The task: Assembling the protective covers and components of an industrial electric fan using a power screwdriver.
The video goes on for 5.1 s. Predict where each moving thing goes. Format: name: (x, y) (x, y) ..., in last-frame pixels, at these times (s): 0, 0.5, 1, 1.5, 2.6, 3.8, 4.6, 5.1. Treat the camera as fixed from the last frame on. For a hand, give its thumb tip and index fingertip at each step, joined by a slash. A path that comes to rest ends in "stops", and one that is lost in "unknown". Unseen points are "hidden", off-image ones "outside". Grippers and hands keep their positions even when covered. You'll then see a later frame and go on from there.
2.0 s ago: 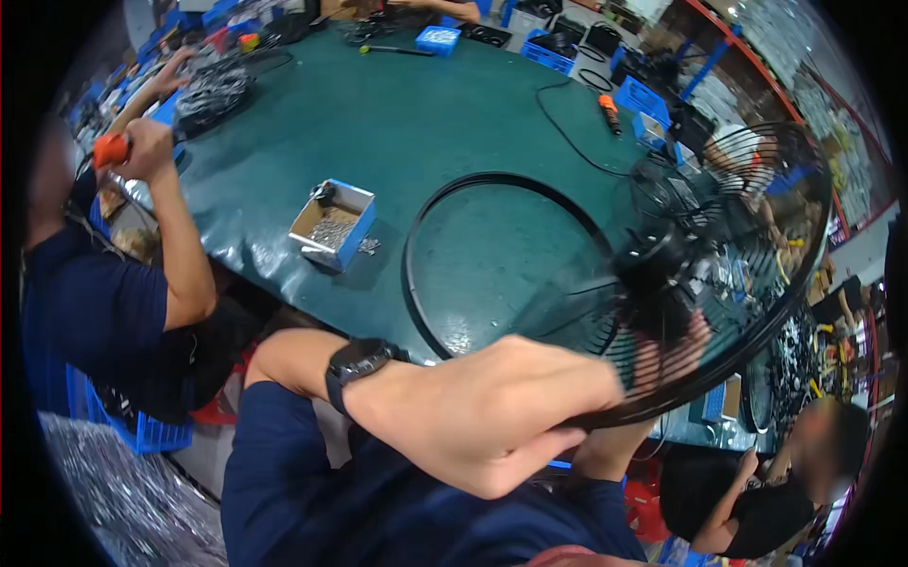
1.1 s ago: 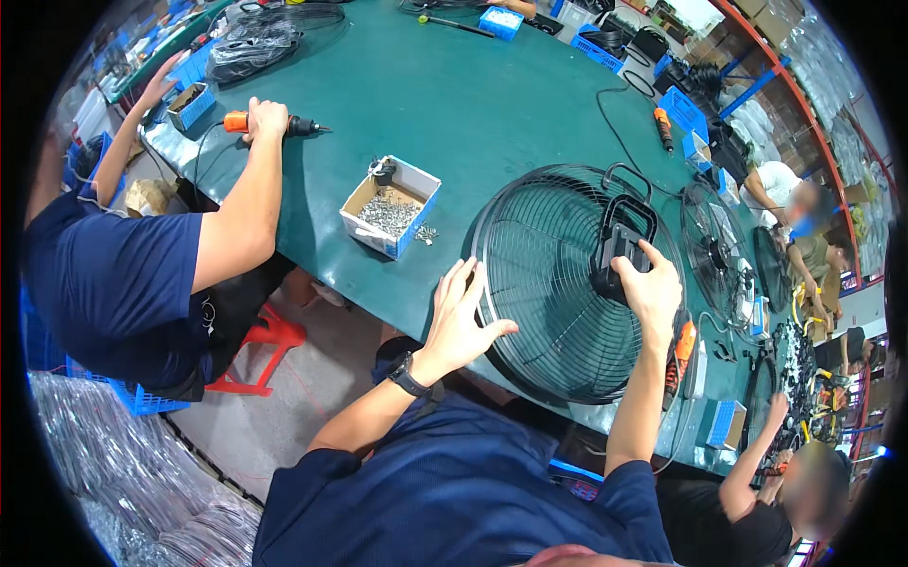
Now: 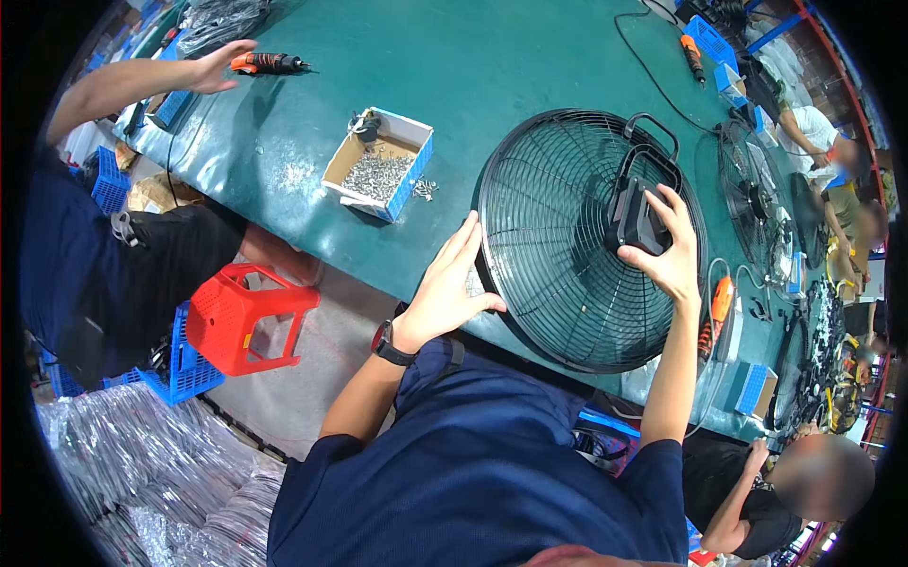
black wire fan guard with motor housing and handle: (589, 238) (589, 240) (591, 240) (591, 241) (600, 249) (606, 248) (592, 245) (591, 241)
black fan rim ring: (586, 244) (586, 244) (586, 244) (586, 244) (606, 254) (611, 252) (597, 249) (594, 244)
left hand: (499, 308)/(477, 223) (498, 305)/(478, 223) (497, 307)/(476, 224) (494, 304)/(476, 227) (480, 297)/(467, 214) (486, 303)/(477, 227) (492, 310)/(482, 233) (499, 313)/(486, 228)
right hand: (622, 254)/(650, 194) (622, 247)/(654, 196) (624, 250)/(652, 197) (621, 250)/(649, 198) (696, 276)/(703, 261) (695, 263)/(701, 248) (702, 263)/(705, 248) (705, 266)/(709, 248)

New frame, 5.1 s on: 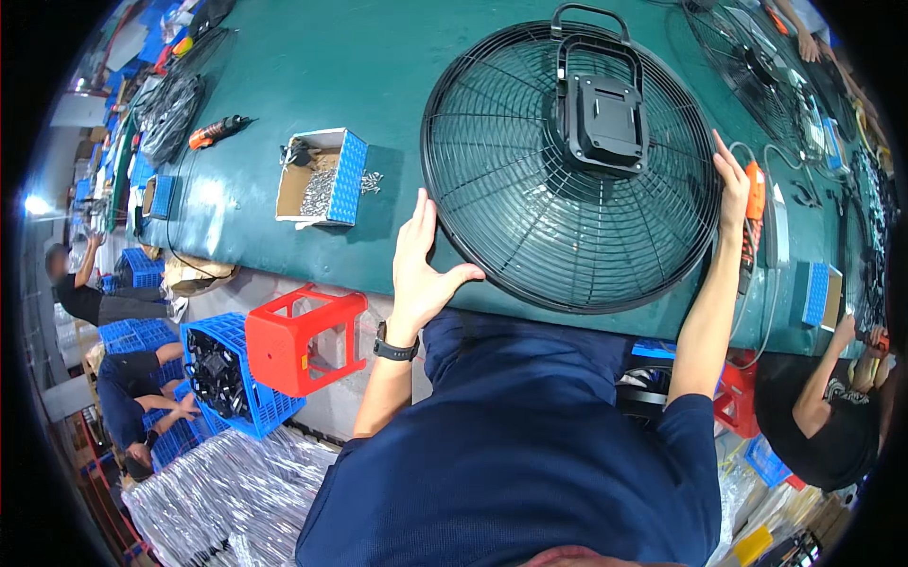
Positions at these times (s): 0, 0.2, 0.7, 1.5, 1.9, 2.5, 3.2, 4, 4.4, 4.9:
black wire fan guard with motor housing and handle: (570, 167) (570, 167) (576, 165) (585, 155) (579, 162) stops
orange corded electric screwdriver: (752, 215) (752, 215) (752, 215) (752, 215) (752, 215) (769, 220) (786, 225) (649, 176) (716, 335) (732, 353)
left hand: (481, 278)/(431, 199) (478, 277)/(431, 201) (480, 276)/(436, 202) (487, 271)/(436, 199) (484, 274)/(432, 202) (487, 270)/(433, 198) (473, 267)/(432, 205) (628, 312)/(630, 237) (637, 405)/(670, 358) (646, 356)/(691, 323)
right hand: (718, 156)/(718, 133) (719, 157)/(716, 134) (717, 160)/(716, 138) (726, 159)/(720, 141) (718, 162)/(717, 141) (750, 168)/(748, 148) (770, 266)/(779, 249) (753, 367)/(780, 379) (723, 393)/(733, 288) (723, 390)/(749, 304)

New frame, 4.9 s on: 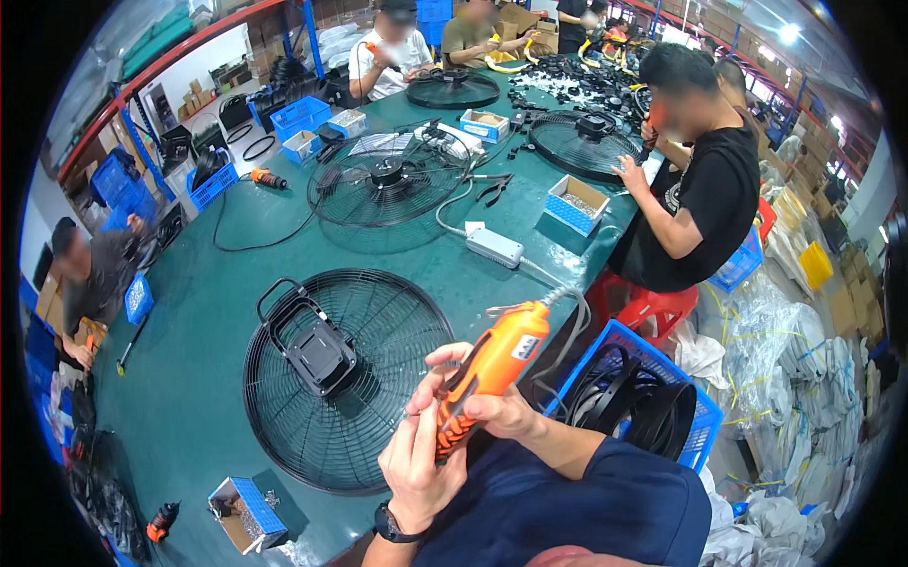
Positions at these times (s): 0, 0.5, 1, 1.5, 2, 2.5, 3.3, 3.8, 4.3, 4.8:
orange corded electric screwdriver: (487, 373) (538, 324) (521, 319) (536, 310) (534, 310) (516, 312) (497, 412) (444, 296) (410, 283) (408, 289)
left hand: (461, 437)/(434, 402) (428, 464)/(398, 427) (250, 524)/(242, 514) (260, 516)/(259, 512) (233, 519)/(232, 520) (229, 527)/(224, 515) (403, 491)/(414, 490) (300, 501)/(294, 487) (355, 491)/(298, 470) (359, 492)/(303, 475)
right hand: (471, 408)/(432, 357) (536, 307)/(531, 284) (507, 316)/(511, 296) (508, 321)/(516, 301) (503, 321)/(509, 303) (492, 320)/(500, 300) (520, 416)/(504, 369) (423, 290)/(424, 271) (398, 294)/(401, 278) (399, 301)/(399, 280)

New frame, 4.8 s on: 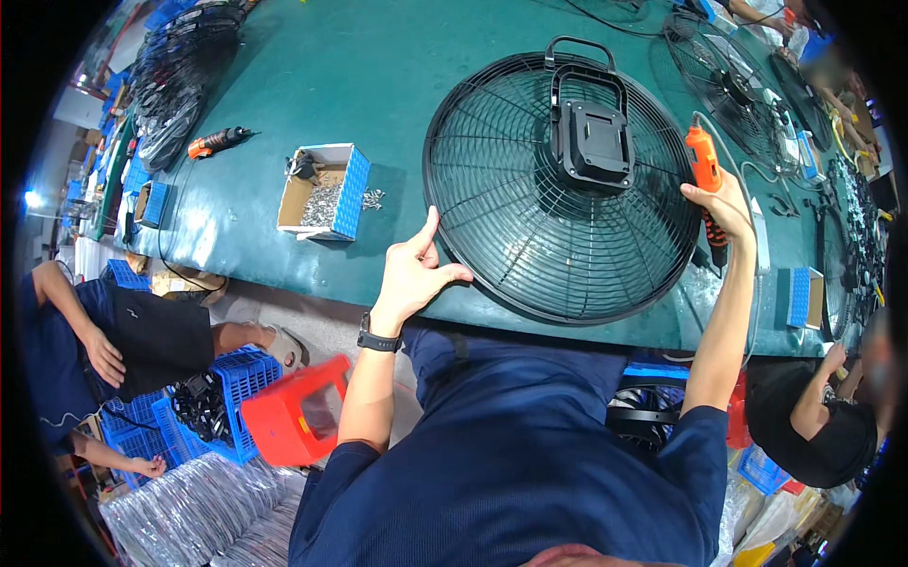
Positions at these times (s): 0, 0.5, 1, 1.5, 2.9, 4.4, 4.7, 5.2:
orange corded electric screwdriver: (708, 191) (707, 192) (706, 191) (704, 185) (722, 416) (692, 387) (683, 361) (658, 377)
right hand: (684, 186)/(695, 171) (682, 188)/(691, 171) (681, 186)/(691, 169) (680, 187)/(690, 165) (706, 441)/(747, 399) (659, 396)/(696, 352) (637, 370)/(668, 320) (582, 374)/(593, 336)

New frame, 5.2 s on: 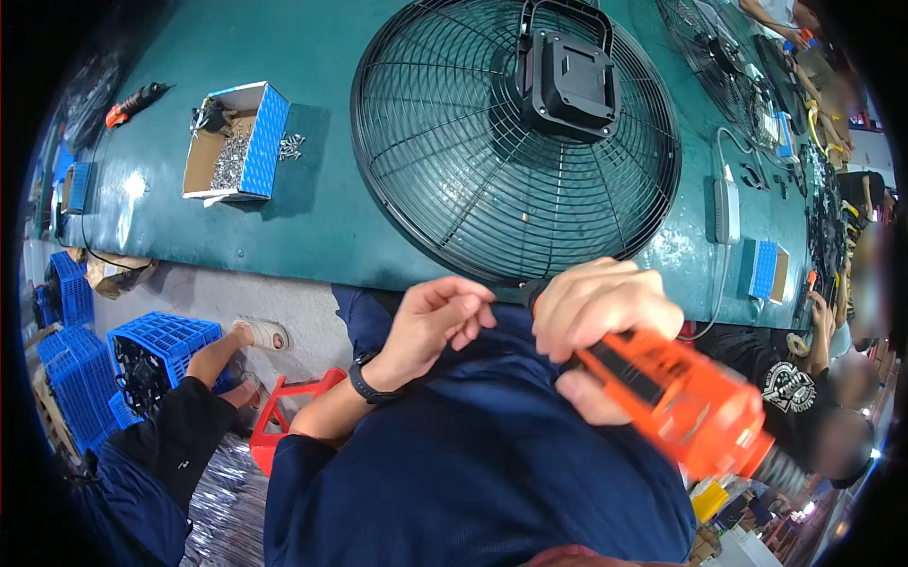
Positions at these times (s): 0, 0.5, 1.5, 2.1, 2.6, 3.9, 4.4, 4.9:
black wire fan guard with motor housing and handle: (516, 139) (516, 139) (532, 143) (542, 129) (541, 120) (571, 29) (517, 84) (517, 84)
black fan rim ring: (516, 142) (516, 142) (516, 142) (516, 142) (516, 142) (653, 335) (673, 394) (721, 360)
orange corded electric screwdriver: (650, 383) (689, 288) (695, 289) (709, 236) (690, 210) stops
left hand: (473, 296)/(490, 297) (415, 265)/(407, 233) (477, 278)/(471, 230) (475, 262)/(457, 177) (476, 284)/(472, 248) (488, 12)/(508, 93) (439, 209)/(425, 226) (479, 181)/(588, 227)
right hand: (557, 375)/(577, 336) (682, 305)/(688, 243) (710, 287)/(710, 251) (704, 209)/(714, 206) (653, 211)/(670, 193) (744, 446)/(740, 428) (777, 463)/(776, 445) (796, 442)/(795, 419)

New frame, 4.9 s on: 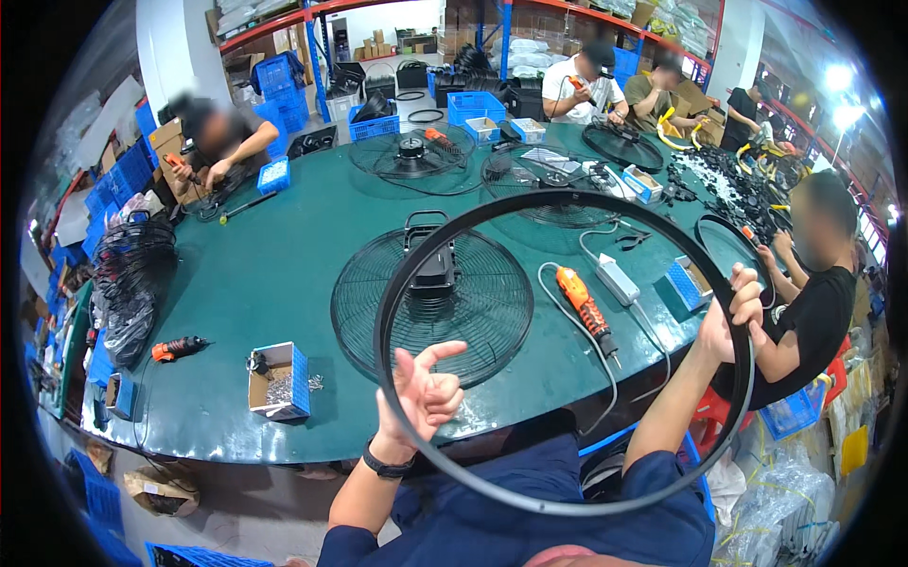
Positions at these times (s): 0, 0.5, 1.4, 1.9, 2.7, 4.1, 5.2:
black fan rim ring: (565, 352) (523, 314) (551, 154) (528, 130) (505, 135) (505, 135) hidden
left hand: (394, 345)/(464, 350) (374, 363)/(384, 362) (423, 438)/(416, 438) (427, 440)/(418, 431) (423, 423)/(419, 424) (275, 403)/(280, 393) (310, 339)/(312, 307)
right hand: (753, 327)/(738, 322) (680, 293)/(652, 274) (574, 183)/(570, 182) (538, 151)/(539, 155) (566, 262)/(556, 253) (690, 488)/(687, 498) (817, 368)/(810, 351)

